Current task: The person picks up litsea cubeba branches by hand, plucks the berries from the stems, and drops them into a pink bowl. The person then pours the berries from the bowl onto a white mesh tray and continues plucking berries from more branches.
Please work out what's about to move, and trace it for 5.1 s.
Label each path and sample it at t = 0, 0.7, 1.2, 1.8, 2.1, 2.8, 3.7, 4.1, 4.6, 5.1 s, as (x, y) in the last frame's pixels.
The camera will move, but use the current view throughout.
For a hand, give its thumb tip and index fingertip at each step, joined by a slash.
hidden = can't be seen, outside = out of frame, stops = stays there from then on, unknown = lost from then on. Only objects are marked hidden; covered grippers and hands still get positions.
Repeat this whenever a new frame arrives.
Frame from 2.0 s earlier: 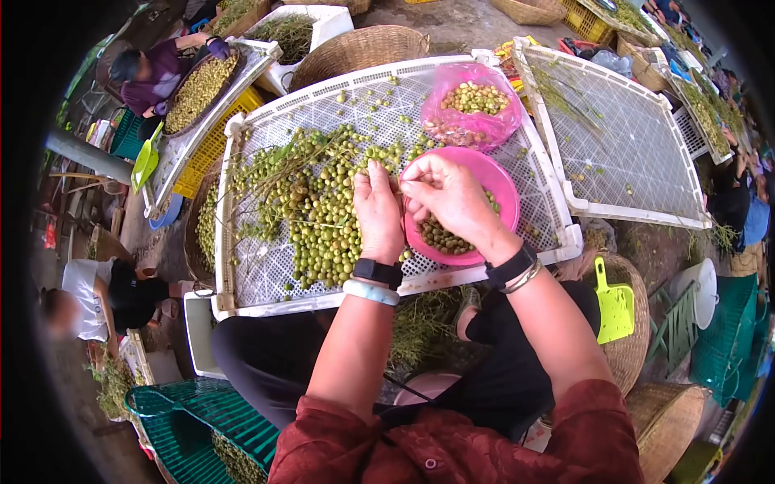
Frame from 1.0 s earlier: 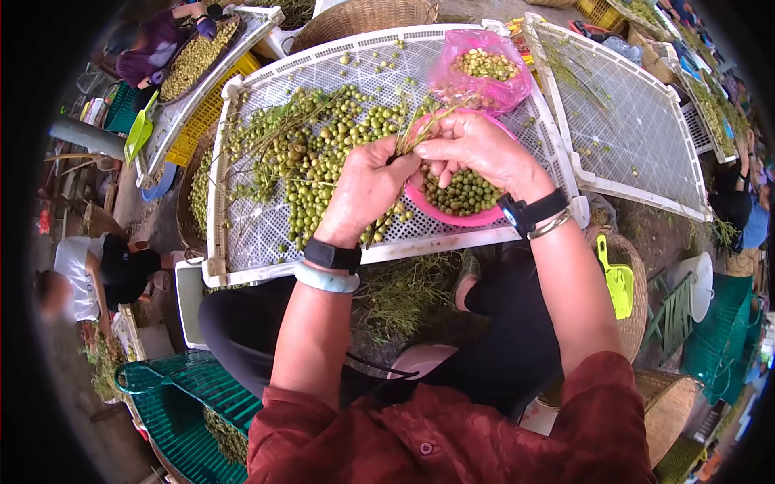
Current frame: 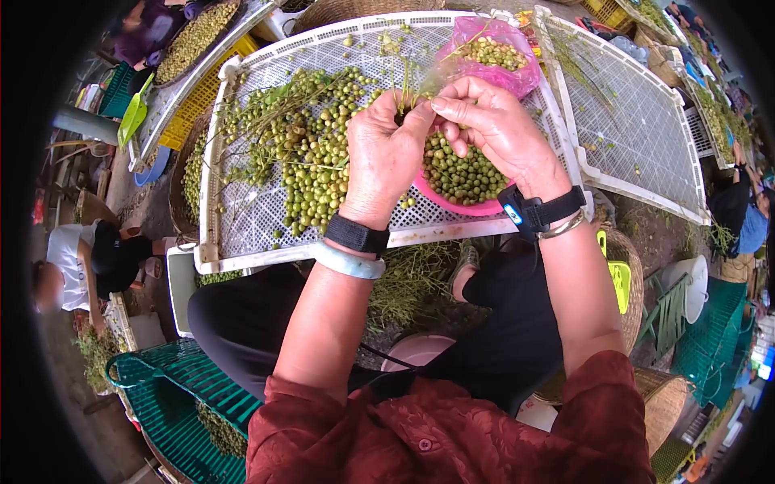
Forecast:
thin stripped litsea branch: (412, 99) (378, 142) hidden hidden hidden hidden hidden hidden hidden hidden
small berry sprig: hidden hidden hidden hidden hidden (422, 132) (394, 152) (385, 167) (428, 119) (445, 98)
left hand: (428, 105)/(430, 112) (399, 152)/(399, 164) (412, 286)/(407, 265) (439, 164)/(439, 164) (439, 160)/(440, 159) (408, 127)/(412, 130) (387, 146)/(389, 150) (381, 155)/(385, 158) (419, 121)/(426, 123) (436, 95)/(440, 97)
right hand: (443, 98)/(441, 108) (474, 124)/(471, 122) (441, 161)/(445, 149) (474, 134)/(478, 131) (474, 170)/(477, 165) (437, 139)/(444, 140) (408, 152)/(417, 147) (392, 165)/(409, 155) (438, 110)/(432, 113) (456, 110)/(455, 110)

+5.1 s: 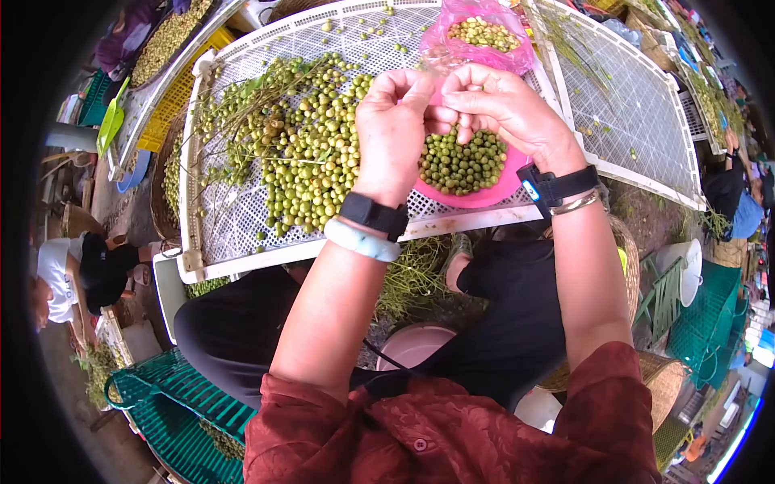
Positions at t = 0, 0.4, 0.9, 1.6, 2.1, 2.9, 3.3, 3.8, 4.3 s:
berry-laden litsea branch: hidden (295, 159) (295, 159) (295, 159) (284, 164) (265, 212) (288, 238) (272, 177) (293, 148)
left hand: (426, 79)/(431, 81) (404, 287)/(393, 286) (402, 295)/(390, 287) (274, 168)/(290, 142) (280, 165)/(275, 161) (230, 222)/(237, 221) (295, 257)/(300, 254) (274, 176)/(283, 179) (294, 160)/(307, 153)
right hand: (449, 96)/(447, 96) (461, 155)/(456, 147) (467, 151)/(465, 150) (434, 125)/(431, 117) (421, 138)/(424, 134) (315, 117)/(337, 123) (321, 148)/(320, 152) (338, 79)/(337, 96) (352, 98)/(341, 94)

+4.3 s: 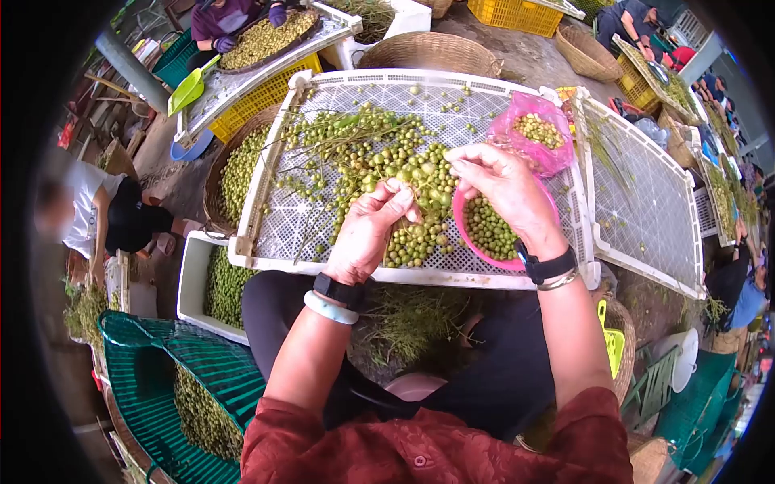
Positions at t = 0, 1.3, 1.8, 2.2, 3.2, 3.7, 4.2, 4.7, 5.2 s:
berry-laden litsea branch: (414, 184) (419, 192) (420, 193) (421, 198) (409, 194) (416, 201) (396, 193) (407, 195) (404, 202)
left hand: (405, 193)/(413, 191) (422, 190)/(424, 192) (430, 202)/(431, 209) (430, 206)/(433, 210) (418, 196)/(425, 196) (413, 189)/(420, 196) (386, 178)/(396, 179) (395, 176)/(406, 178) (401, 183)/(403, 185)
right hand: (458, 165)/(449, 159) (446, 195)/(442, 196) (429, 198)/(437, 190) (438, 180)/(436, 188) (416, 161)/(413, 175) (410, 164)/(415, 172) (428, 163)/(419, 167) (414, 186)/(417, 176) (422, 179)/(422, 185)

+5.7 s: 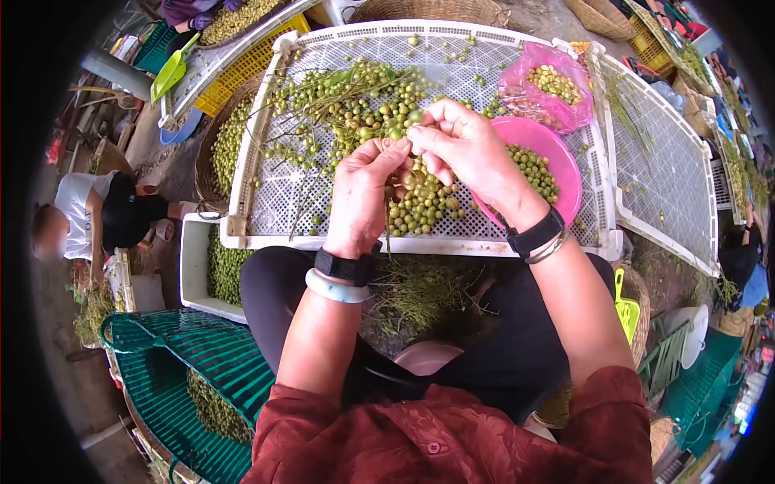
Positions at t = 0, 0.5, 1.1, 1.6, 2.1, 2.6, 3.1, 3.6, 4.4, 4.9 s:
berry-laden litsea branch: (403, 163) (386, 174) (393, 171) (382, 172) (381, 169) (370, 169) (384, 151) (390, 149) (376, 154) (386, 157)
left hand: (401, 144)/(404, 154) (373, 139)/(383, 143) (379, 137)/(392, 139) (362, 142)/(378, 136) (362, 145)/(374, 138) (355, 143)/(365, 136) (384, 140)/(387, 139) (409, 154)/(413, 148) (390, 148)/(393, 155) (406, 152)/(403, 160)
right hand: (413, 131)/(418, 133) (425, 115)/(417, 113) (417, 156)/(415, 166) (426, 132)/(428, 141) (393, 179)/(398, 179) (407, 157)/(415, 156) (423, 140)/(417, 143) (423, 147)/(413, 139) (418, 144)/(414, 147) (416, 150)/(408, 147)

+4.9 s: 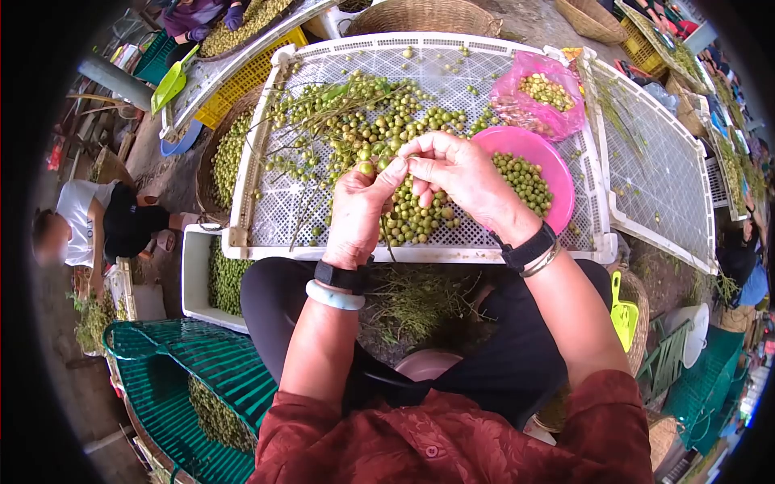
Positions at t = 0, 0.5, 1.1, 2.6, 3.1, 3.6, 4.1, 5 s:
berry-laden litsea branch: (381, 169) (405, 175) (433, 167) (426, 170) (432, 186) (439, 188) (421, 192) (428, 197)
left hand: (400, 164)/(398, 171) (428, 177)/(429, 178) (448, 176)/(450, 174) (437, 167)/(446, 169) (446, 184)/(449, 195) (451, 186)/(452, 207) (424, 151)/(432, 161) (422, 150)/(431, 168)
right hand: (409, 162)/(402, 159) (456, 148)/(447, 145) (463, 163)/(464, 158) (442, 156)/(445, 167) (431, 180)/(438, 173) (439, 162)/(447, 166) (427, 174)/(431, 164) (447, 164)/(448, 161)

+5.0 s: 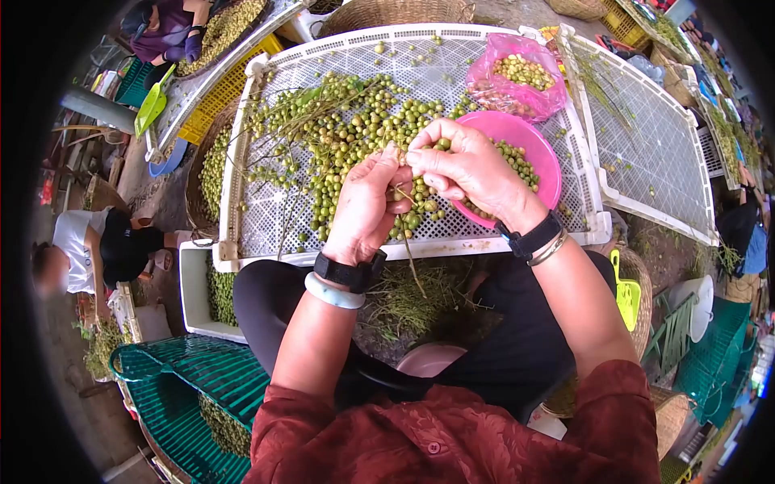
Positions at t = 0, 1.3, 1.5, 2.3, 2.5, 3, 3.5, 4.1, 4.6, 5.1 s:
berry-laden litsea branch: (400, 194) (404, 180) (397, 187) (387, 232) (396, 234) (389, 181) (397, 242) hidden hidden hidden
left hand: (390, 146)/(401, 164) (406, 166)/(409, 173) (400, 160)/(403, 175) (367, 161)/(373, 170) (342, 150)/(354, 159) (366, 152)/(382, 154) (393, 163)/(402, 169) (466, 306)/(461, 274) (484, 152)/(477, 151) (484, 156)/(476, 155)
right hand: (415, 157)/(417, 154) (413, 175)/(426, 166) (407, 173)/(417, 171) (443, 147)/(448, 158) (478, 136)/(471, 147) (406, 191)/(413, 182) (408, 206)/(410, 206) (520, 137)/(522, 132) (534, 142)/(532, 135) (503, 89)/(497, 83)

